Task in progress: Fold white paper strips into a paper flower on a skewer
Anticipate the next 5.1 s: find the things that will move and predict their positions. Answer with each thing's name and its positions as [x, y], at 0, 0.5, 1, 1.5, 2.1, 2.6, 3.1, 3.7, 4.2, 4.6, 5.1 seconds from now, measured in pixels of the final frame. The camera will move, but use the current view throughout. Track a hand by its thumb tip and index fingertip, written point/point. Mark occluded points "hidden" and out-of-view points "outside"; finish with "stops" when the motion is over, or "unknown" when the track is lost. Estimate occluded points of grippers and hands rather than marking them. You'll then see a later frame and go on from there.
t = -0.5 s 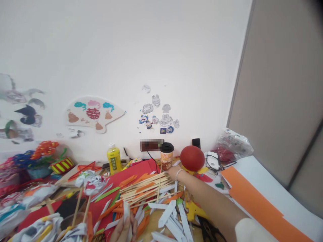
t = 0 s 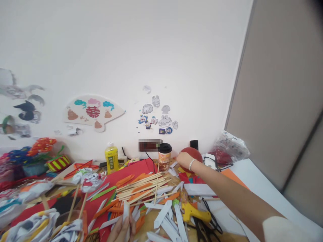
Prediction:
bundle of folded white paper strips: hidden hidden [139, 210] [137, 194] [131, 198] [145, 188] [169, 193] [173, 198] [169, 192] [159, 185] [160, 187]
thin wire tie: hidden [190, 149] [193, 179] [171, 183] hidden hidden hidden [184, 174] [176, 179] [165, 188] [165, 191]
right hand: [176, 162]/[177, 160] [196, 149]/[193, 149] [202, 174]/[202, 171] [178, 186]/[176, 183] outside [172, 189]/[165, 190] [170, 189]/[167, 185] [177, 184]/[174, 187] [173, 184]/[171, 178] [171, 194]/[163, 195] [168, 195]/[162, 195]

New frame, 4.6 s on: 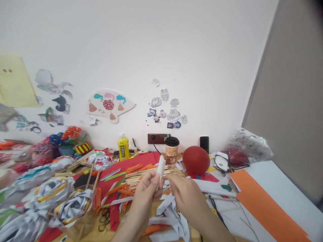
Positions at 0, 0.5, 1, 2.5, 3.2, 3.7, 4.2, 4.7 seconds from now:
bundle of folded white paper strips: [159, 171] [161, 174] [175, 196] [165, 187] [170, 184] [167, 185] [170, 194] [171, 199]
thin wire tie: [167, 175] [166, 179] [172, 191] [166, 192] hidden hidden hidden hidden
left hand: [162, 174]/[160, 182] [161, 174]/[159, 184] [171, 196]/[167, 207] [161, 183]/[159, 192] [166, 181]/[166, 191] [165, 182]/[164, 196] [167, 191]/[167, 208] [173, 200]/[170, 219]
right hand: [172, 182]/[164, 183] [169, 183]/[163, 182] [178, 195]/[178, 195] [164, 196]/[164, 187] [168, 187]/[171, 189] [167, 190]/[170, 191] [171, 203]/[173, 198] [170, 209]/[171, 195]

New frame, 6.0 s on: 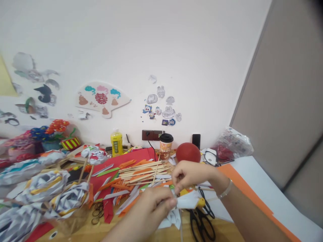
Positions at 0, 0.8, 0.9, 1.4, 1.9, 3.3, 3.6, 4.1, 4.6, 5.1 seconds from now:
bundle of folded white paper strips: [181, 200] [166, 171] [167, 171] [167, 176] [178, 194] [184, 200] [179, 190] [169, 175] [171, 177] [167, 178]
thin wire tie: [175, 194] [165, 175] [165, 175] [164, 180] [174, 194] hidden hidden hidden hidden hidden
left hand: [178, 200]/[167, 214] [165, 179]/[167, 182] [165, 181]/[168, 183] [163, 179]/[162, 192] [173, 189]/[166, 206] [173, 198]/[178, 207] [160, 186]/[167, 188] [164, 180]/[164, 192] [169, 183]/[166, 197] [164, 177]/[160, 195]
right hand: [173, 192]/[178, 191] [172, 175]/[171, 184] [171, 174]/[171, 183] [170, 187]/[166, 196] [175, 191]/[176, 194] [177, 196]/[179, 196] [170, 175]/[169, 180] [172, 184]/[168, 189] [169, 185]/[165, 180] [167, 184]/[165, 188]

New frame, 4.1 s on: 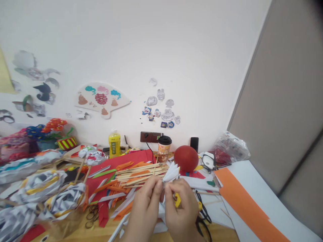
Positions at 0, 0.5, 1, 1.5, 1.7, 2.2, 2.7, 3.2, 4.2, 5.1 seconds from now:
bundle of folded white paper strips: [168, 177] [170, 179] [166, 179] [163, 175] [162, 174] [161, 172] [170, 186] [166, 193] [167, 208] [165, 207]
left hand: [163, 182]/[162, 194] [168, 184]/[164, 199] [162, 179]/[158, 197] [160, 181]/[162, 187] [159, 180]/[160, 189] [160, 173]/[158, 188] [171, 192]/[170, 200] [164, 202]/[163, 188] [162, 211]/[169, 190] [164, 211]/[165, 211]
right hand: [170, 186]/[167, 191] [167, 187]/[164, 182] [166, 186]/[164, 190] [165, 177]/[159, 174] [165, 177]/[157, 176] [171, 174]/[161, 170] [174, 182]/[170, 183] [172, 201]/[175, 178] [171, 212]/[170, 206] [168, 210]/[166, 210]

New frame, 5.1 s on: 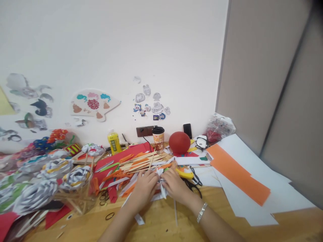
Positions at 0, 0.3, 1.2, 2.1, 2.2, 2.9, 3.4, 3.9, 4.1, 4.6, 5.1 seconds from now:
bundle of folded white paper strips: [160, 180] [161, 180] [161, 181] [161, 177] [161, 177] [162, 178] [161, 185] [161, 192] stops
left hand: [159, 182]/[161, 183] [161, 184]/[160, 182] [157, 180]/[159, 186] [163, 182]/[160, 175] [162, 181]/[161, 176] [159, 181]/[160, 179] [161, 187]/[158, 184] [160, 186]/[158, 188] [159, 186]/[159, 188] [157, 188]/[159, 189] [156, 189]/[158, 191]
right hand: [163, 182]/[161, 182] [163, 180]/[162, 182] [164, 179]/[165, 185] [165, 176]/[164, 173] [164, 178]/[164, 176] [160, 180]/[163, 181] [164, 185]/[164, 183] [164, 186]/[164, 185] [164, 186]/[164, 185] [165, 187]/[161, 185] [164, 186]/[160, 187]

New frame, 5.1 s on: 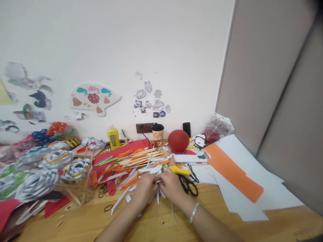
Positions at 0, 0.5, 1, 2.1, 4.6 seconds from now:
bundle of folded white paper strips: [158, 186] [156, 186] [155, 185] [158, 181] [157, 177]
left hand: [154, 184]/[156, 186] [159, 180]/[155, 181] [156, 177]/[152, 178] [153, 174]/[154, 173] [154, 179]/[158, 179]
right hand: [162, 181]/[158, 183] [161, 182]/[154, 183] [157, 182]/[155, 186] [197, 163]/[195, 165] [161, 166]/[162, 165]

